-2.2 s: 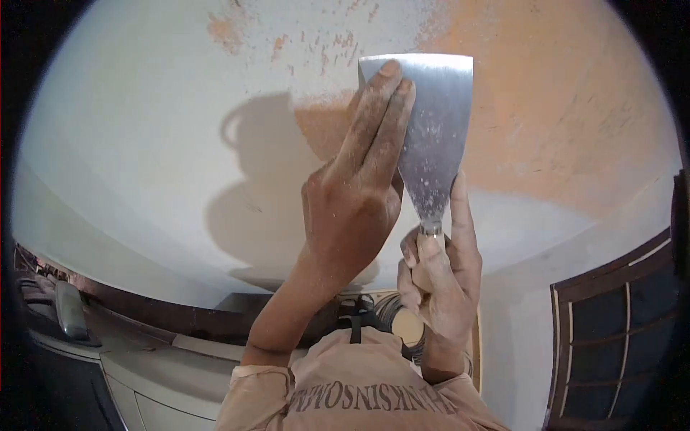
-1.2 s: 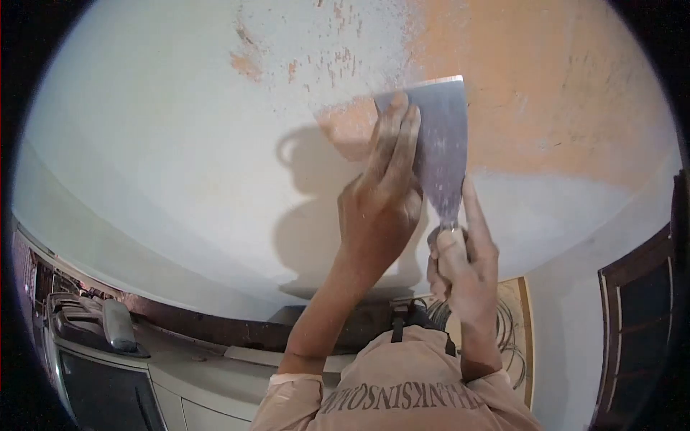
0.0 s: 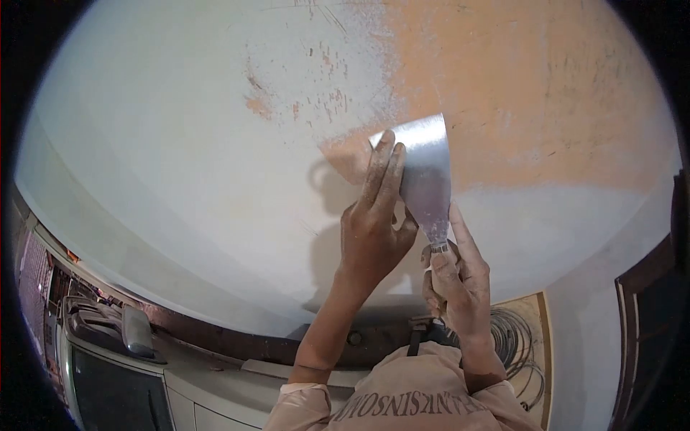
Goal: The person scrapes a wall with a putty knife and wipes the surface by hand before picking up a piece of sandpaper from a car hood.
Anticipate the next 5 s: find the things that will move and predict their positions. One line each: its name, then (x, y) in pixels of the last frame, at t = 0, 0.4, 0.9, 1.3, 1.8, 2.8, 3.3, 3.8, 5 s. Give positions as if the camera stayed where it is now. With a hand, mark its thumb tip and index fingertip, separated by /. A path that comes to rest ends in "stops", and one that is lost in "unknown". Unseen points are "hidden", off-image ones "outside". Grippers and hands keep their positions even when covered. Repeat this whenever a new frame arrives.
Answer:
metal putty knife with wooden handle: (429, 196) (427, 187) (446, 182) (449, 201) (449, 204) (447, 194) (448, 205) (447, 215) (438, 220)
left hand: (403, 201)/(398, 138) (400, 201)/(392, 135) (409, 201)/(416, 139) (408, 207)/(417, 146) (416, 213)/(421, 153) (418, 205)/(419, 145) (418, 209)/(418, 153) (419, 218)/(422, 164) (415, 235)/(423, 193)
right hand: (437, 251)/(446, 205) (437, 242)/(447, 201) (453, 242)/(464, 198) (453, 256)/(465, 215) (451, 256)/(459, 217) (448, 250)/(460, 210) (450, 257)/(461, 218) (446, 259)/(457, 223) (437, 269)/(451, 232)

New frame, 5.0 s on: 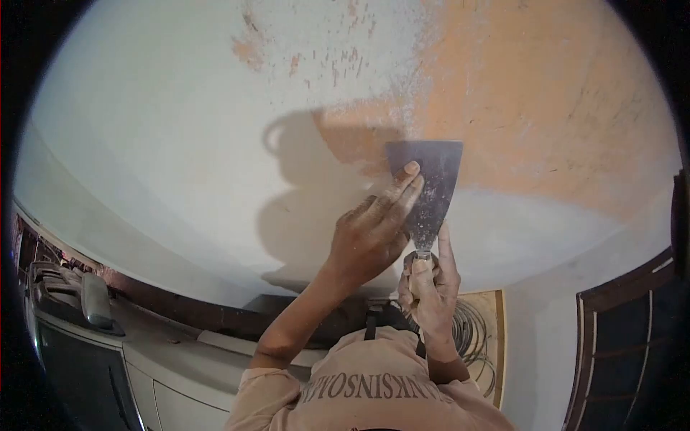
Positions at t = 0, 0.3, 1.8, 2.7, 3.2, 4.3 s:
metal putty knife with wooden handle: (427, 213) (430, 216) (416, 218) (411, 222) (415, 223) (397, 229)
left hand: (399, 225)/(418, 182) (402, 219)/(427, 181) (384, 228)/(402, 185) (379, 230)/(397, 188) (386, 233)/(397, 188) (365, 232)/(383, 196)
right hand: (418, 266)/(436, 227) (425, 266)/(441, 226) (411, 264)/(431, 227) (405, 268)/(427, 231) (412, 270)/(431, 234) (393, 274)/(412, 237)

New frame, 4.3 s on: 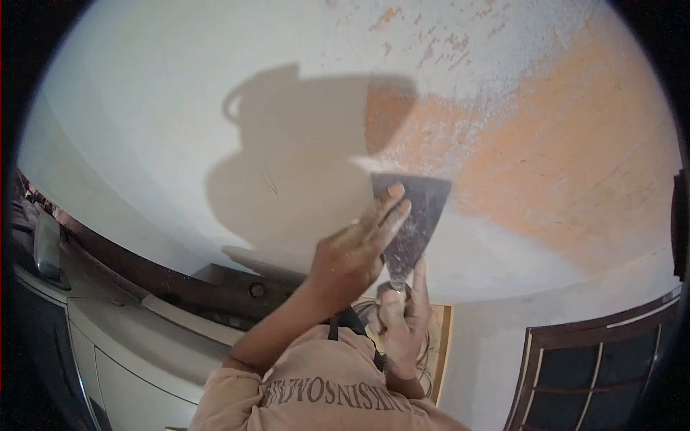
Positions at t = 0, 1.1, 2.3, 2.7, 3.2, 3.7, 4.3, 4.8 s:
metal putty knife with wooden handle: (404, 244) (396, 237) (396, 248) (397, 240) (401, 245) (399, 239) (390, 244) (399, 248)
left hand: (369, 239)/(405, 207) (363, 242)/(398, 204) (357, 244)/(394, 214) (368, 242)/(400, 209) (370, 242)/(404, 211) (368, 238)/(405, 201) (361, 250)/(391, 212) (358, 244)/(395, 211)
right hand: (388, 289)/(412, 253) (380, 292)/(405, 257) (379, 288)/(401, 254) (382, 295)/(405, 261) (384, 296)/(409, 262) (380, 289)/(405, 256) (373, 291)/(398, 256) (381, 298)/(404, 263)

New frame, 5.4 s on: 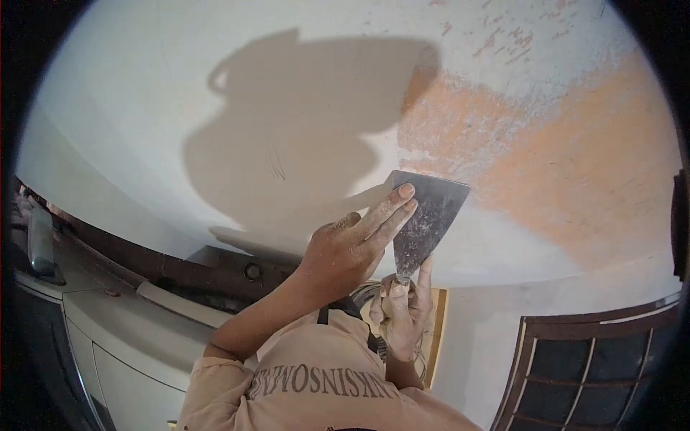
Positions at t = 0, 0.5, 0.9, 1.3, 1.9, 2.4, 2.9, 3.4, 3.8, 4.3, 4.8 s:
metal putty knife with wooden handle: (416, 239) (417, 239) (422, 228) (420, 238) (420, 234) (421, 230) (415, 238) (413, 237) (419, 229) stops
left hand: (372, 232)/(411, 197) (376, 234)/(416, 196) (379, 232)/(420, 190) (376, 229)/(419, 189) (380, 226)/(420, 187) (383, 220)/(421, 179) (376, 228)/(415, 187) (378, 222)/(415, 183) (377, 232)/(418, 194) (378, 233)/(415, 194) (380, 226)/(422, 186)

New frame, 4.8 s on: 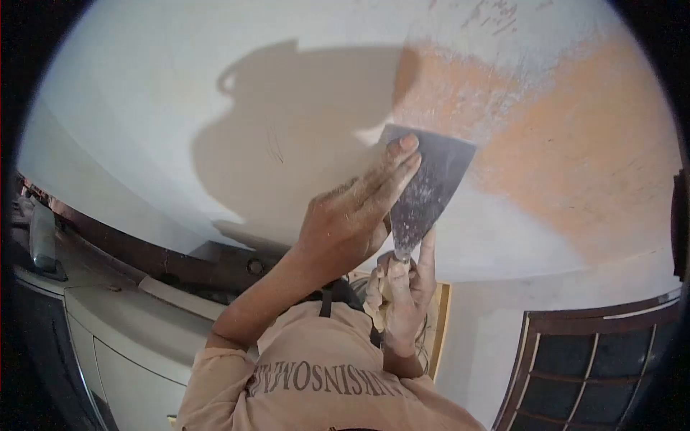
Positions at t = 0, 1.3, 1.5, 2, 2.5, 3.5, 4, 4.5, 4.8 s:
metal putty knife with wooden handle: (416, 208) (413, 207) (412, 213) (408, 218) (396, 223) (411, 203) (406, 212) (401, 216) (394, 226)
left hand: (372, 207)/(412, 163) (374, 212)/(405, 167) (375, 207)/(406, 163) (377, 208)/(406, 161) (362, 220)/(394, 175) (371, 203)/(409, 151) (365, 204)/(402, 156) (362, 202)/(400, 160) (359, 228)/(389, 184)
right hand: (394, 265)/(419, 224) (392, 262)/(426, 225) (392, 264)/(419, 228) (389, 271)/(420, 233) (381, 271)/(405, 236) (393, 259)/(420, 218) (389, 265)/(417, 225) (385, 267)/(414, 227) (378, 272)/(405, 235)

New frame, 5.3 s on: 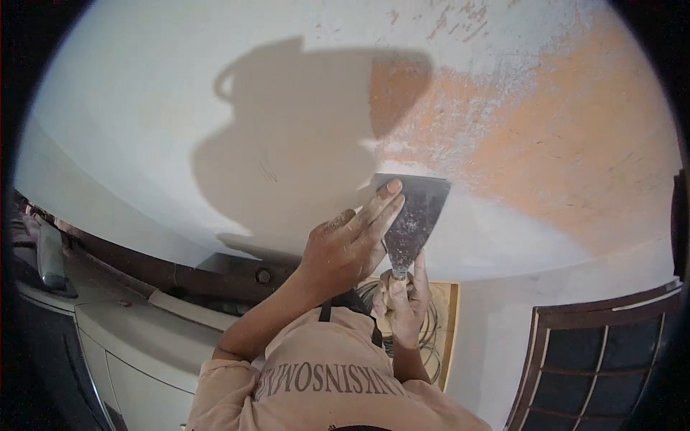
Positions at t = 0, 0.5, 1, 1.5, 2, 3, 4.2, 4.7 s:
metal putty knife with wooden handle: (406, 237) (417, 223) (419, 229) (419, 227) (417, 227) (416, 228) (426, 229) (428, 225)
left hand: (370, 237)/(397, 199) (373, 224)/(404, 185) (376, 220)/(414, 180) (380, 217)/(415, 174) (379, 219)/(410, 177) (383, 222)/(410, 176) (398, 225)/(423, 177) (396, 222)/(422, 170)
right hand: (398, 283)/(420, 245) (404, 270)/(425, 232) (408, 279)/(427, 238) (409, 280)/(430, 238) (407, 280)/(428, 239) (404, 284)/(428, 242) (414, 282)/(434, 242) (414, 277)/(440, 237)

